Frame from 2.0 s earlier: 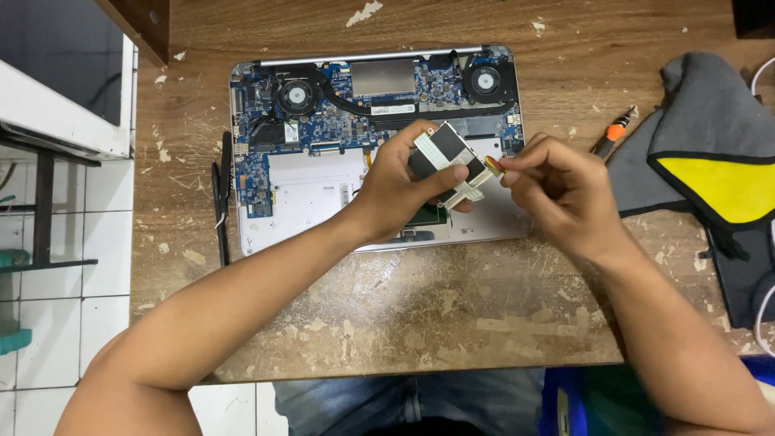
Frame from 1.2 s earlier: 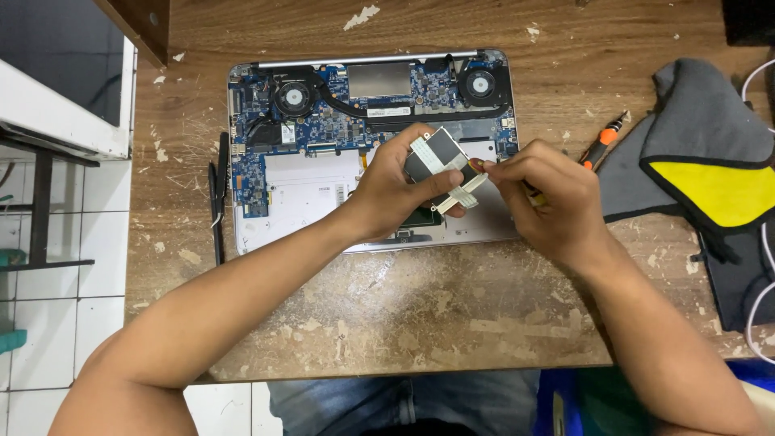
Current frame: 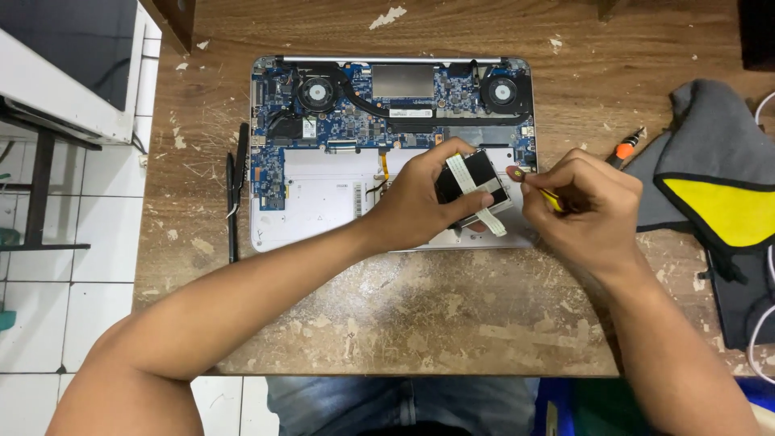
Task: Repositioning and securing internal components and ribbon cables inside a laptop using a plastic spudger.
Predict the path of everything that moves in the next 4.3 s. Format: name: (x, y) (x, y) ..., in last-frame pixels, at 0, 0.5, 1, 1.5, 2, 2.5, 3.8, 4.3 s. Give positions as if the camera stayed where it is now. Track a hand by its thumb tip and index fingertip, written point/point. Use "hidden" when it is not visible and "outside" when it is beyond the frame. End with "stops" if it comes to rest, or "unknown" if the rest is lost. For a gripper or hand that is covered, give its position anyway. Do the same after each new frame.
black drive caddy with white ribbon cable: (470, 188) (468, 187) (468, 185) (470, 188) (465, 186) (467, 190) (468, 207) (463, 193)
yellow toothbrush: (551, 199) (547, 198) (548, 197) (539, 223) (539, 222) (535, 201) (550, 212) (543, 213)
left hand: (493, 197)/(484, 173) (492, 196)/(483, 172) (492, 203)/(489, 175) (488, 198)/(488, 174) (487, 195)/(487, 172) (484, 198)/(485, 173) (495, 219)/(494, 194) (481, 198)/(489, 180)
right hand: (527, 180)/(534, 189) (524, 181)/(534, 192) (519, 180)/(528, 187) (518, 191)/(513, 181) (525, 190)/(521, 180) (514, 190)/(515, 182) (508, 189)/(514, 190) (504, 195)/(511, 197)

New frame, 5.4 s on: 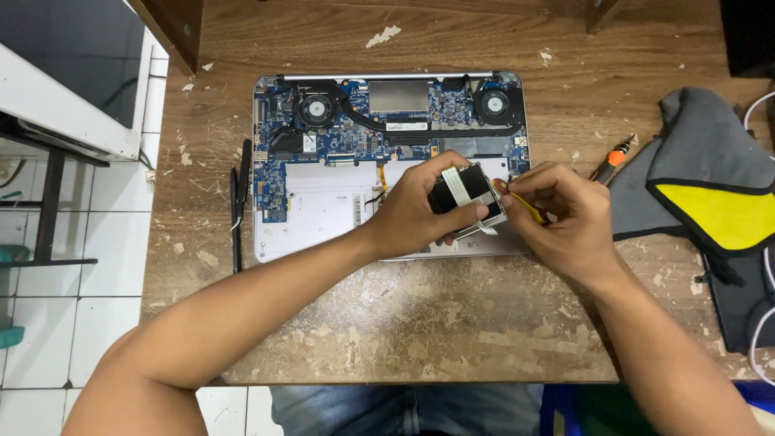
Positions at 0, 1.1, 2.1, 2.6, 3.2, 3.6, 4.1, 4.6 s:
yellow toothbrush: (536, 214) (541, 214) (520, 209) (529, 238) (534, 235) (537, 238) (538, 239) (528, 239)
right hand: (506, 192)/(513, 188) (514, 193)/(518, 191) (507, 205)/(511, 191) (512, 195)/(501, 197) stops

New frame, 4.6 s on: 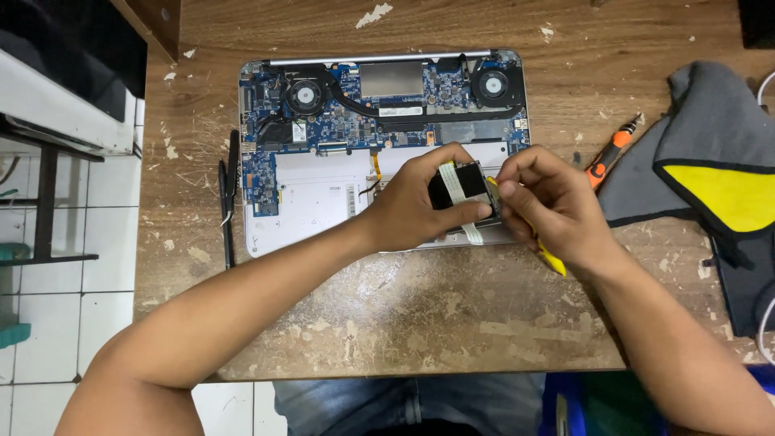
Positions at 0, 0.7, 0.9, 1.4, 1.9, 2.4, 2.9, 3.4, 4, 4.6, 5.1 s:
yellow toothbrush: (528, 226) (512, 195) (509, 194) (529, 163) (522, 179) (530, 191) (542, 199) (549, 199) (556, 198) (558, 196) (561, 178)
left hand: (484, 204)/(476, 182) (478, 200)/(466, 181) (486, 214)/(477, 188) (480, 205)/(467, 157) (483, 199)/(458, 177) (487, 193)/(483, 187) stops
right hand: (506, 188)/(498, 184) (507, 186)/(505, 188) (505, 187)/(504, 189) (528, 165)/(527, 145) (518, 172)/(515, 164) (512, 182)/(511, 178) (505, 183)/(502, 182) (511, 188)/(503, 188) (521, 185)/(520, 182) (517, 189)/(517, 187) (520, 164)/(524, 159)

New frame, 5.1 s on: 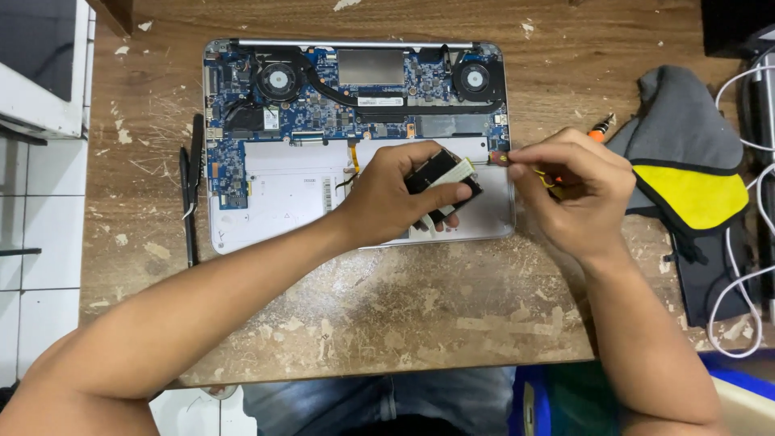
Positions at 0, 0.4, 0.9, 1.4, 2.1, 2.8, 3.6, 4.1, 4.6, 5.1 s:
black drive caddy with white ribbon cable: (442, 183) (430, 161) (430, 161) (429, 161) (432, 163) (412, 143) stops
yellow toothbrush: (546, 177) (525, 174) (515, 181) (570, 167) (549, 169) (497, 173) (523, 204) (528, 205) (519, 171) (489, 201)
left hand: (468, 191)/(468, 183) (445, 154)/(452, 146) (443, 155)/(449, 143) (443, 157)/(435, 148) (444, 162)/(440, 155) (422, 135)/(418, 139) stops
right hand: (506, 161)/(510, 156) (502, 175)/(505, 162) (480, 177)/(480, 177) (566, 164)/(557, 166) (525, 171)/(523, 171) (482, 170)/(479, 170) (503, 206)/(495, 208) (511, 212)/(499, 210) (500, 169)/(497, 169) (487, 200)/(488, 205)

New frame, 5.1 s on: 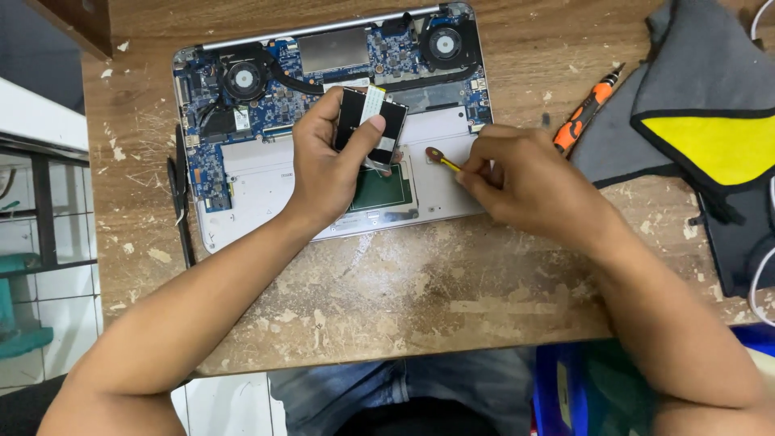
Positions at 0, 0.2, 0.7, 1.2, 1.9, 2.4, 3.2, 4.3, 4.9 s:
yellow toothbrush: (467, 177) (486, 207) (483, 167) (485, 223) (457, 226) (492, 206) (526, 142) (508, 153) (506, 195)
left hand: (382, 119)/(376, 121) (382, 119)/(385, 107) (383, 123)/(387, 113) (384, 124)/(388, 113) (381, 125)/(386, 111) (385, 125)/(388, 112) (387, 123)/(379, 124) stops
right hand: (464, 175)/(467, 181) (469, 189)/(470, 192) (476, 168)/(472, 157) (468, 197)/(459, 195) (443, 193)/(446, 188) (469, 177)/(470, 159) (509, 149)/(510, 158) (503, 160)/(503, 163) (508, 198)/(499, 205)

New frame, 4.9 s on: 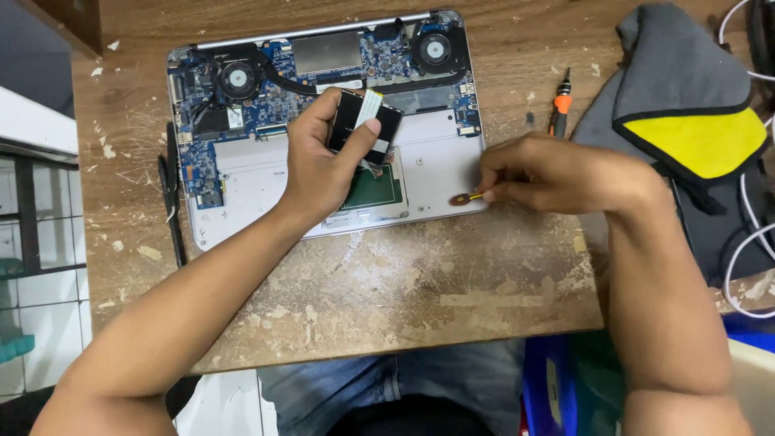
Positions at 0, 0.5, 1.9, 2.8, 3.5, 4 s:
black drive caddy with white ribbon cable: (364, 127) (361, 126) (374, 148) (366, 152) (356, 146) (357, 147)
yellow toothbrush: (492, 191) (504, 149) (483, 171) (469, 186) (460, 167) (480, 155)
left hand: (379, 121)/(373, 120) (376, 122)/(371, 116) (390, 128)/(392, 114) (382, 125)/(389, 120) (366, 103)/(376, 105) (368, 106)/(377, 105)
right hand: (494, 194)/(485, 201) (495, 165)/(476, 156) (469, 179)/(466, 179) (456, 198)/(456, 194) (445, 172)/(448, 175) (466, 167)/(464, 165)

